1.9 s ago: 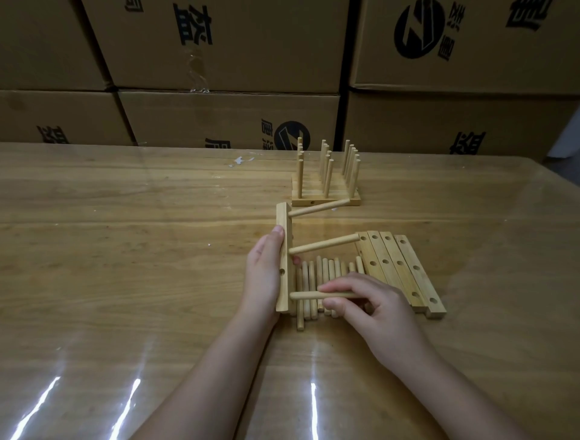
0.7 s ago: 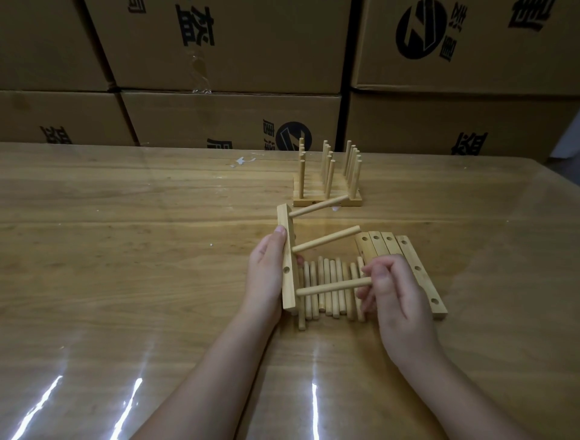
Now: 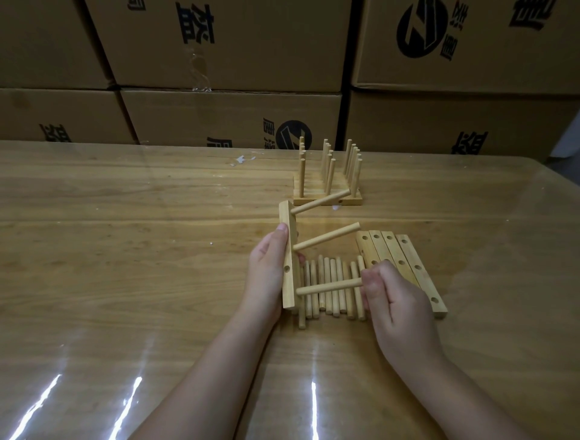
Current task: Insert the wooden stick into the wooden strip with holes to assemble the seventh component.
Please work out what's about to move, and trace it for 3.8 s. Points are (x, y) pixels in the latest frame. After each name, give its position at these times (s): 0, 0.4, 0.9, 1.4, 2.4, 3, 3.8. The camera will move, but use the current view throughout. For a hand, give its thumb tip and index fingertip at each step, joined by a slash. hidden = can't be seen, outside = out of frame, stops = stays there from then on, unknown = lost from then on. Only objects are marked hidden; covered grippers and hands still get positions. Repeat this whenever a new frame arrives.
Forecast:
wooden stick: (333, 286) (330, 286) (328, 289) (327, 290) (336, 293) (319, 300) (319, 298)
left hand: (284, 224)/(304, 239) (279, 224)/(302, 238) (282, 226)/(301, 239) (281, 226)/(300, 240) (291, 226)/(309, 239) stops
right hand: (370, 269)/(362, 294) (364, 269)/(361, 295) (354, 273)/(358, 299) (358, 274)/(360, 305) (349, 281)/(353, 287) (321, 299)/(318, 299) (323, 297)/(316, 294)

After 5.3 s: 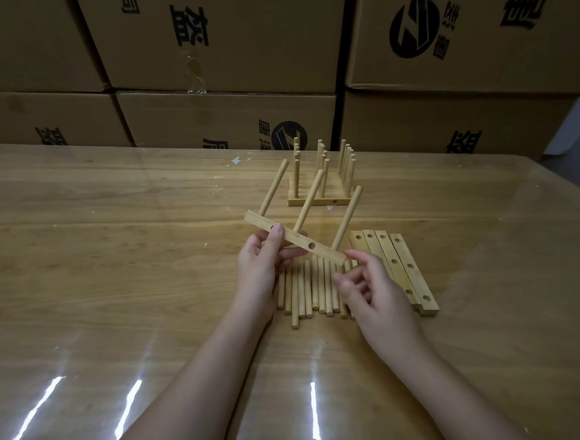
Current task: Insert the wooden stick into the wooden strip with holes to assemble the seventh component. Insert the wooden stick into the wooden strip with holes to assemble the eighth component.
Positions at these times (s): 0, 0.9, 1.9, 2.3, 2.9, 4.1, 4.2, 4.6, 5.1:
wooden strip with pegs: (295, 238) (316, 252) (314, 255) (321, 254) (350, 245) (322, 213) (323, 216) (325, 211) (323, 206)
wooden stick: (347, 218) (363, 217) (358, 222) (364, 218) (397, 207) (358, 181) (356, 189) (355, 188) (352, 183)
left hand: (282, 225)/(286, 232) (267, 221)/(286, 220) (269, 224)/(282, 233) (275, 224)/(291, 231) (304, 248)/(301, 229) (288, 211)/(283, 198) (291, 213)/(286, 202) (297, 210)/(290, 199) (307, 203)/(284, 196)
right hand: (337, 279)/(338, 248) (359, 257)/(358, 248) (355, 262)/(354, 252) (364, 256)/(361, 248) (402, 244)/(401, 231) (396, 250)/(390, 238) (398, 249)/(390, 239) (392, 251)/(385, 240) (390, 253)/(383, 243)

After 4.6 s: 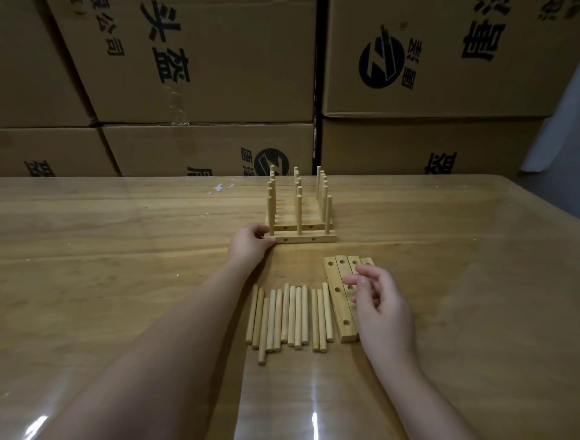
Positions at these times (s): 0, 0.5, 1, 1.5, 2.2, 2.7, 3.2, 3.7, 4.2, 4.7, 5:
wooden strip with holes: (368, 262) (368, 262) (368, 262) (368, 262) (368, 262) (360, 280) (372, 285) (319, 276) (273, 310) (239, 288) (227, 282)
left hand: (273, 237)/(267, 225) (283, 229)/(261, 222) (284, 225)/(263, 221) (273, 226)/(259, 217) (263, 276)/(271, 272) (278, 276)/(291, 275) (281, 276)/(292, 277) (288, 278)/(295, 279) (299, 283)/(305, 284) (255, 258)/(279, 269) (244, 254)/(269, 262)
right hand: (359, 280)/(352, 268) (356, 282)/(348, 271) (356, 284)/(346, 275) (361, 284)/(349, 276) (362, 299)/(370, 275) (366, 292)/(371, 271) (383, 294)/(374, 286) (344, 277)/(338, 269) (296, 313)/(310, 306) (325, 306)/(313, 290) (277, 357)/(272, 306)

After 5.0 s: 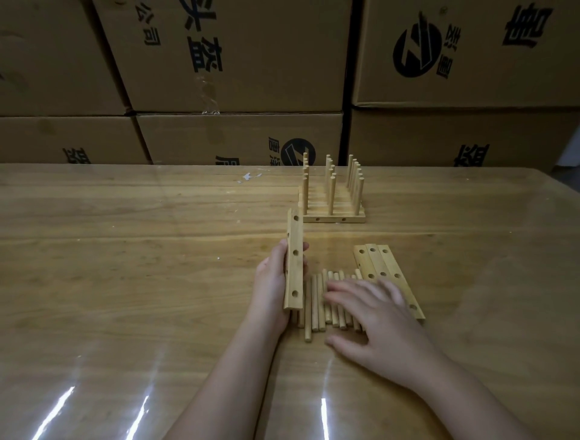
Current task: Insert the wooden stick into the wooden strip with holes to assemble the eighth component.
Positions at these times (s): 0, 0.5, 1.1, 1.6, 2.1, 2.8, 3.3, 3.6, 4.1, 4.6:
wooden strip with holes: (295, 259) (296, 259) (300, 260) (315, 270) (325, 277) (320, 271) (324, 275) (325, 278) stops
wooden stick: (345, 298) (345, 298) (348, 282) (365, 257) (375, 259) (369, 254) (376, 249) (379, 252) stops
left hand: (287, 239)/(312, 246) (289, 239)/(313, 246) (294, 239)/(316, 247) (320, 246)/(333, 259) (333, 252)/(342, 272) (318, 248)/(336, 252) (327, 250)/(336, 231) (331, 253)/(340, 234) stops
right hand: (325, 334)/(315, 287) (332, 324)/(329, 275) (355, 299)/(350, 283) (384, 268)/(383, 255) (391, 263)/(393, 250) (387, 265)/(386, 256) (397, 260)/(393, 250) (399, 264)/(391, 247) (402, 262)/(393, 250) (403, 263)/(394, 254)

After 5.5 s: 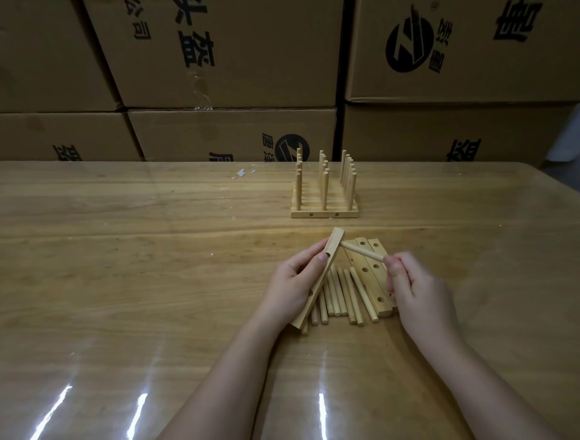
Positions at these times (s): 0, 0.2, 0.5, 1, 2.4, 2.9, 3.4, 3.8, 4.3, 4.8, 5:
wooden strip with holes: (319, 277) (319, 277) (321, 278) (297, 260) (290, 257) (296, 260) (297, 260) (297, 260) (303, 264) (305, 268) (304, 269)
wooden stick: (371, 254) (372, 254) (372, 254) (314, 204) (296, 200) (313, 205) (314, 205) (313, 205) (335, 215) (345, 222) (347, 227)
wooden stick: (353, 298) (353, 298) (353, 298) (353, 298) (340, 263) (337, 269) (363, 282) (346, 278) (336, 275) stops
left hand: (326, 252)/(334, 233) (326, 254)/(334, 234) (327, 254)/(334, 233) (289, 238)/(305, 239) (282, 240)/(300, 245) (289, 238)/(307, 243) (290, 239)/(308, 245) (290, 239)/(307, 241) (299, 241)/(315, 244) (303, 242)/(328, 249) (301, 242)/(322, 250)
right hand: (389, 259)/(382, 276) (391, 258)/(385, 282) (392, 256)/(381, 278) (353, 286)/(346, 279) (365, 267)/(356, 262) (350, 276)/(352, 262) (370, 260)/(367, 253) (342, 288)/(340, 277) (349, 279)/(339, 267) (353, 275)/(339, 264) (352, 275)/(340, 266)

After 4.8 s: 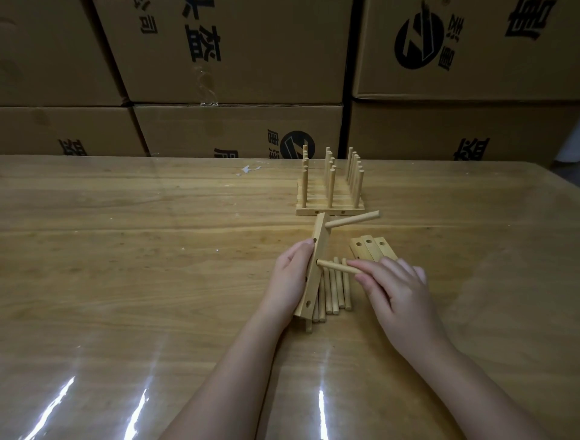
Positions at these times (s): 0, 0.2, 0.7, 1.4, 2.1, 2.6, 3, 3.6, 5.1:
wooden strip with holes: (312, 265) (310, 266) (314, 270) (311, 268) (310, 267) (310, 267) (297, 258) stops
wooden stick: (353, 220) (354, 225) (360, 233) (355, 226) (350, 222) (350, 223) (313, 201) (319, 203) (310, 201)
wooden stick: (346, 269) (345, 270) (346, 274) (351, 267) (349, 264) (349, 263) (319, 237) (325, 240) (316, 236)
wooden stick: (347, 286) (347, 286) (347, 286) (347, 286) (347, 286) (347, 286) (347, 286) (342, 279) (342, 264)
left hand: (310, 239)/(335, 246) (308, 239)/(329, 247) (315, 241)/(322, 258) (310, 239)/(329, 247) (306, 237)/(325, 246) (307, 237)/(325, 246) (286, 232)/(307, 250) (288, 231)/(310, 246) (285, 234)/(305, 251)
right hand: (360, 273)/(346, 261) (359, 273)/(347, 264) (357, 276)/(347, 266) (357, 271)/(358, 246) (374, 266)/(364, 266) (374, 266)/(364, 270) (352, 286)/(342, 262) (342, 300)/(333, 277) (361, 270)/(361, 258)

